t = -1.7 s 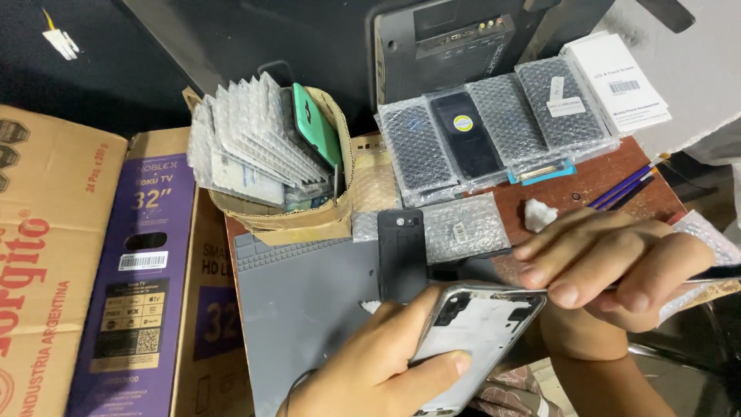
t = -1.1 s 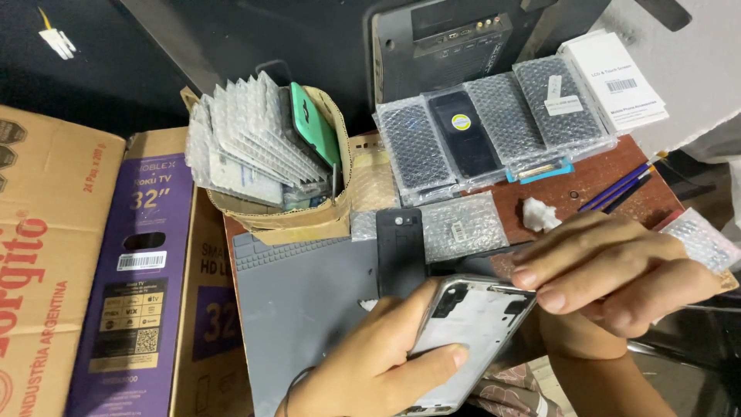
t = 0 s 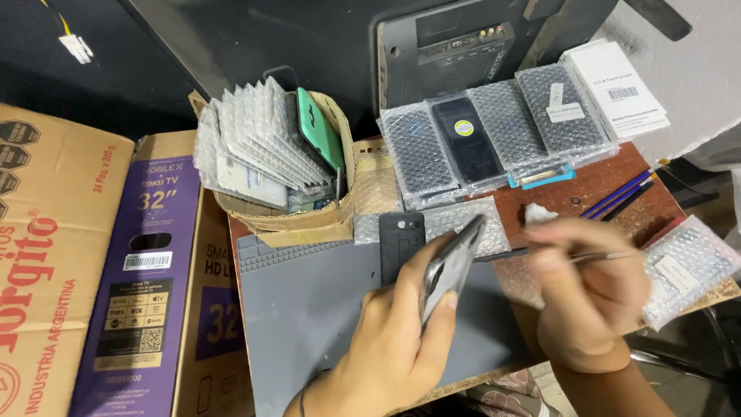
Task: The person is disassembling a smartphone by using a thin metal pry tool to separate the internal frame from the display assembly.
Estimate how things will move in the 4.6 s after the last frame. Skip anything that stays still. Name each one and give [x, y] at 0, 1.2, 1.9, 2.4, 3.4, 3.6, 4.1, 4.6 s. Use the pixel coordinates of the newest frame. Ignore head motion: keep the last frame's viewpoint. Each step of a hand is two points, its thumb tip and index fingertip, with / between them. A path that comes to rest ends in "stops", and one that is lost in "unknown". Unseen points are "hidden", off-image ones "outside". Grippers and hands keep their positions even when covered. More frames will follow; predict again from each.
silver smartphone frame: [450, 278] [446, 268] [462, 272] [460, 272] [449, 274] [439, 290] [441, 296] [452, 296]
thin metal pry tool: [585, 258] [557, 291] [625, 300] [611, 297] [582, 309] [574, 320] [564, 323] [577, 319]
left hand: [447, 300]/[441, 237] [451, 285]/[436, 225] [461, 298]/[452, 240] [454, 305]/[455, 241] [436, 310]/[443, 241] [415, 334]/[431, 254] [407, 342]/[436, 263] [406, 338]/[447, 268]
right hand: [543, 256]/[548, 229] [496, 305]/[498, 291] [626, 316]/[572, 278] [616, 301]/[565, 276] [577, 333]/[559, 309] [572, 346]/[542, 316] [574, 350]/[541, 326] [585, 351]/[548, 322]

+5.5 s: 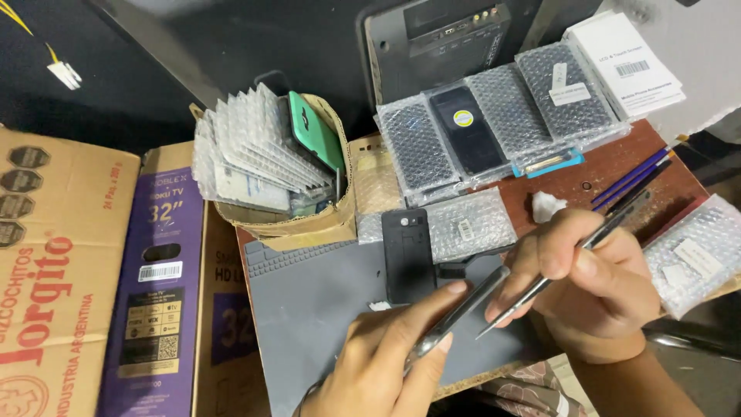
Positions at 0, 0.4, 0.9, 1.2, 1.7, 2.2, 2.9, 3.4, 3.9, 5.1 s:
silver smartphone frame: [459, 315] [461, 306] [461, 310] [457, 314] [459, 304] [436, 308] [438, 316] [443, 299] [433, 301] [431, 294]
thin metal pry tool: [565, 262] [616, 327] [616, 305] [614, 281] [592, 322] [575, 360] [567, 349] [553, 304] [546, 323] [534, 338]
left hand: [442, 348]/[456, 281] [441, 344]/[457, 274] [420, 329]/[454, 278] [420, 335]/[449, 284] [439, 334]/[456, 276] [449, 306]/[437, 281] [447, 301]/[435, 284] [428, 299]/[442, 272] [431, 295]/[430, 271] [429, 285]/[426, 265]
right hand: [576, 260]/[555, 272] [632, 341]/[595, 332] [613, 314]/[587, 309] [600, 289]/[572, 289] [597, 334]/[565, 330] [525, 359]/[521, 341] [548, 357]/[508, 338] [535, 311]/[503, 307] [523, 330]/[498, 322] [514, 334]/[495, 324]

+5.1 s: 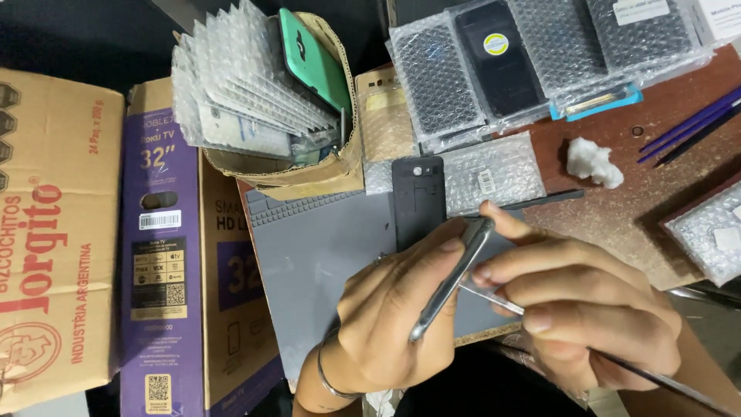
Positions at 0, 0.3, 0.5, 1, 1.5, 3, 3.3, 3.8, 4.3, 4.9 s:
silver smartphone frame: [452, 279] [446, 279] [447, 278] [432, 286] [427, 288] [417, 344] [413, 352] [417, 362] stops
thin metal pry tool: [588, 349] [582, 354] [581, 349] [592, 351] [574, 346] [575, 361] [575, 363] [608, 366] [607, 374] [597, 369]
left hand: [449, 266]/[447, 243] [447, 269]/[446, 241] [449, 271]/[445, 243] [445, 283]/[434, 245] [439, 286]/[431, 240] [434, 313]/[438, 269] [433, 322]/[438, 279] [436, 340]/[444, 291] [441, 343]/[449, 295] [433, 336]/[438, 290]
right hand: [560, 342]/[532, 322] [550, 349]/[528, 329] [554, 346]/[523, 326] [555, 343]/[532, 318] [529, 345]/[515, 319] [551, 369]/[523, 338] [555, 375]/[523, 337] [572, 370]/[543, 340] [573, 373]/[542, 345] [547, 368]/[523, 335]

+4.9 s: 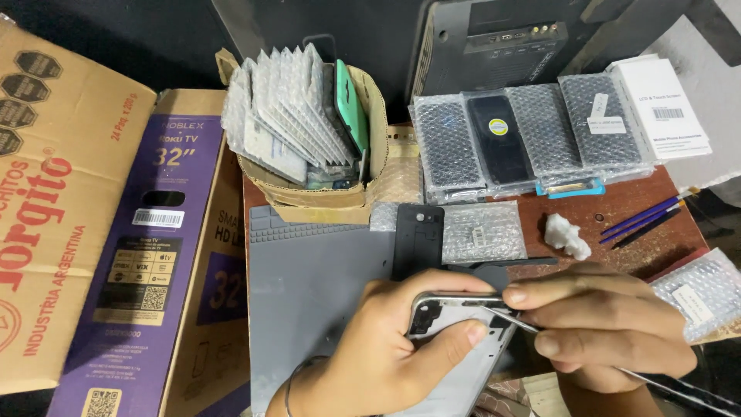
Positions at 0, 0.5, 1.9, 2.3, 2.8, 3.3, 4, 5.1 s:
silver smartphone frame: [461, 350] [461, 352] [488, 281] [481, 277] [481, 276] [493, 281] [479, 269] [485, 340]
thin metal pry tool: [608, 365] [622, 343] [577, 304] [558, 332] [552, 348] [566, 316] [559, 349] [632, 342]
left hand: [481, 326]/[482, 291] [482, 330]/[485, 294] [489, 275]/[493, 250] [474, 278]/[476, 248] [501, 294]/[474, 250] [491, 272]/[486, 251] [488, 268]/[476, 242] [502, 310]/[502, 278]
right hand: [570, 362]/[543, 342] [575, 347]/[556, 335] [499, 279]/[513, 261] [486, 290]/[488, 272] [489, 319]/[482, 303] [494, 280]/[503, 269] [518, 332]/[509, 314] [572, 330]/[580, 313]

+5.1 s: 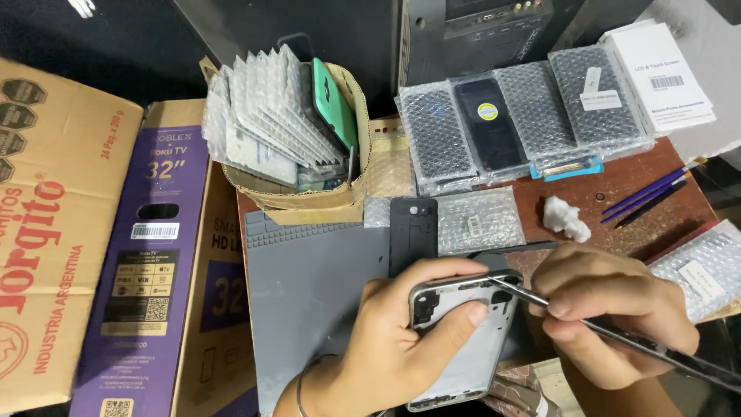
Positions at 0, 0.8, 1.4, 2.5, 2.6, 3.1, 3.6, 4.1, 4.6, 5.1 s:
silver smartphone frame: [463, 338] [467, 347] [461, 345] [464, 308] [465, 307] [471, 317] [477, 321] [482, 320] [473, 325] [476, 324]
thin metal pry tool: [614, 332] [585, 326] [574, 329] [587, 323] [597, 321] [596, 320] [603, 324] [599, 326] [593, 329] [584, 295]
left hand: [478, 306]/[479, 272] [501, 313]/[498, 276] [490, 313]/[489, 271] [453, 256]/[499, 230] [463, 270]/[484, 228] [471, 299]/[486, 252] [482, 303]/[498, 260] [486, 314]/[512, 272] [479, 309]/[497, 265] [481, 309]/[493, 266]
right hand: [554, 323]/[560, 305] [509, 318]/[512, 302] [505, 325]/[504, 301] [513, 292]/[523, 273] [531, 284]/[544, 272] [562, 305]/[562, 301] [565, 308]/[571, 312] [576, 315]/[577, 315] [551, 318]/[555, 314] [527, 311]/[536, 299]

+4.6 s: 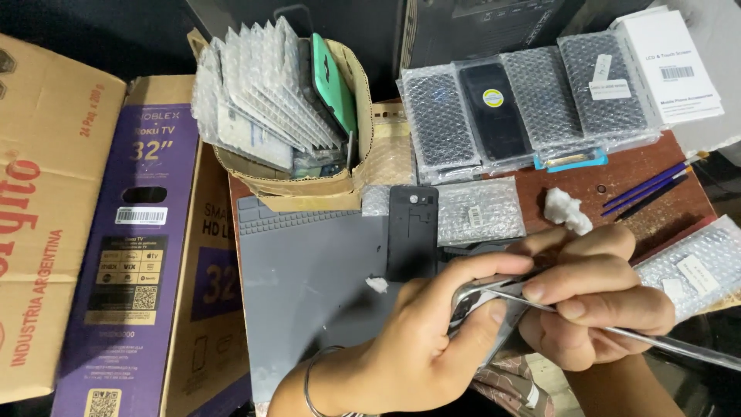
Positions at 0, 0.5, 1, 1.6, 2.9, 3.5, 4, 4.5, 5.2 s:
thin metal pry tool: [617, 329] [610, 293] [623, 295] [621, 298] [626, 306] [627, 307] [625, 308] [639, 311] [629, 326]
left hand: [496, 305]/[516, 260] [497, 306]/[509, 259] [501, 305]/[521, 260] [502, 307]/[521, 261] [504, 313]/[523, 263] [505, 313]/[528, 266] [505, 312]/[525, 264] [509, 314]/[528, 268] [502, 310]/[518, 262]
right hand: [570, 316]/[576, 312] [547, 309]/[556, 296] [581, 305]/[577, 296] [574, 307]/[572, 302] [580, 312]/[579, 306] [580, 314]/[581, 304] [579, 316]/[579, 306] [590, 313]/[590, 309] [577, 319]/[580, 308]

